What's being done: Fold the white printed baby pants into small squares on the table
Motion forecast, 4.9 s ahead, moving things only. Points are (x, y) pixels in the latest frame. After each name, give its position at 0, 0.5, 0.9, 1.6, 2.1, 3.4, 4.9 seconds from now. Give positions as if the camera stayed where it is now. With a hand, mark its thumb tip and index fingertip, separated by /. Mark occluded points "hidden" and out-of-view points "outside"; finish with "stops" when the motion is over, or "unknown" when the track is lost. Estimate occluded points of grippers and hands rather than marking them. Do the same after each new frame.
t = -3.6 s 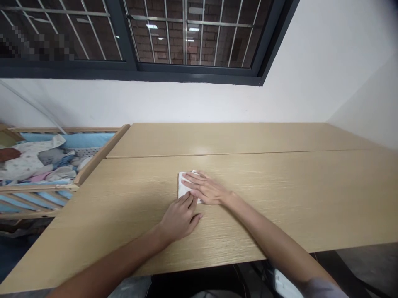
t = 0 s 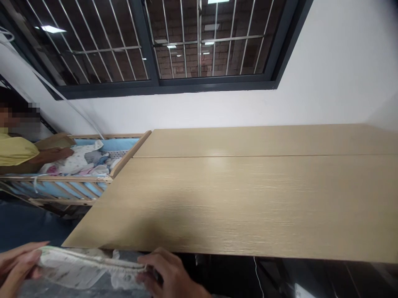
white printed baby pants: (92, 268) (178, 209) (202, 196) (203, 193) (205, 193) (185, 199) (181, 203)
right hand: (139, 283)/(136, 262) (220, 184)/(212, 174) (223, 157)/(221, 157) (221, 160)/(218, 159) (220, 158)/(220, 159) (190, 152)/(191, 149) (179, 172)/(176, 165)

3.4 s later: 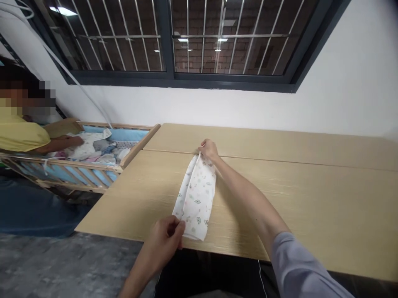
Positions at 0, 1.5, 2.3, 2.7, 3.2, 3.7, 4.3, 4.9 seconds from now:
white printed baby pants: (197, 195) (193, 198) (206, 195) (202, 178) (202, 176) (202, 180) stops
left hand: (187, 220)/(182, 240) (191, 246)/(193, 235) (184, 231)/(205, 225) unknown
right hand: (202, 149)/(202, 146) (191, 167)/(188, 161) (221, 237)/(209, 231) (209, 162)/(209, 159) (193, 184)/(186, 173) (199, 174)/(193, 164) (210, 198)/(207, 192) (217, 196)/(213, 194)

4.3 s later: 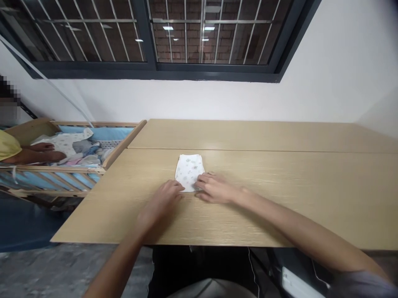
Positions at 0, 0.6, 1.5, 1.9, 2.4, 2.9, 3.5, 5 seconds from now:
white printed baby pants: (190, 173) (190, 175) (194, 166) (193, 166) (194, 167) (195, 161) (197, 172) (195, 171)
left hand: (182, 194)/(185, 193) (177, 191)/(180, 194) (190, 160)/(188, 154) (196, 173)/(189, 158) (196, 177)/(191, 160) (186, 164)/(187, 161) (192, 174)/(186, 167) (189, 168)/(184, 173)
right hand: (197, 194)/(194, 188) (204, 191)/(200, 189) (199, 160)/(198, 154) (197, 171)/(194, 159) (200, 175)/(198, 160) (203, 162)/(201, 152) (196, 161)/(200, 153) (202, 156)/(198, 147)

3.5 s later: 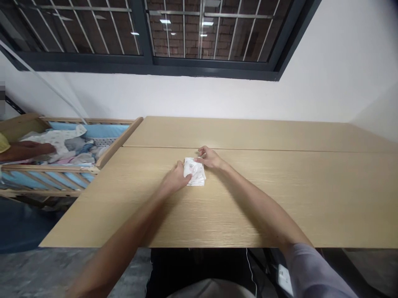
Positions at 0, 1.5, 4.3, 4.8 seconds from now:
white printed baby pants: (195, 172) (193, 171) (83, 296) (180, 211)
right hand: (194, 161)/(198, 153) (201, 156)/(196, 147) (132, 296)/(117, 284) (217, 183)/(213, 170)

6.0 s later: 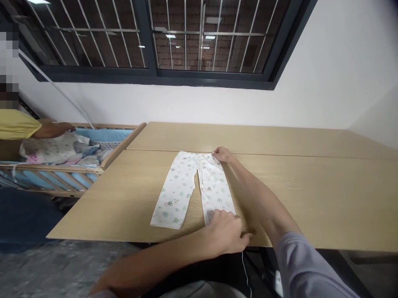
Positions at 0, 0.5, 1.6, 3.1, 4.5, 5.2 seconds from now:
white printed baby pants: (196, 184) (189, 184) (175, 186) (185, 200) (189, 177) (188, 179)
left hand: (252, 234)/(234, 230) (210, 218)/(206, 233) (178, 248)/(178, 223) (172, 247)/(184, 245) (189, 184)/(183, 174) (191, 203)/(186, 196)
right hand: (214, 155)/(214, 155) (203, 147)/(205, 143) (168, 219)/(155, 205) (200, 242)/(193, 241) (185, 164)/(181, 159) (182, 171)/(176, 161)

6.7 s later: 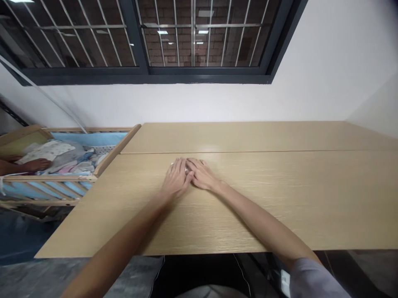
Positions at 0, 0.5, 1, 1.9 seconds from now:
white printed baby pants: (187, 170) (188, 171) (187, 168) (191, 178)
left hand: (190, 173)/(183, 161) (190, 182)/(183, 166) (179, 174)/(185, 168) (192, 180)/(186, 177)
right hand: (188, 171)/(185, 163) (192, 180)/(190, 164) (198, 170)/(193, 161) (192, 163)/(191, 158)

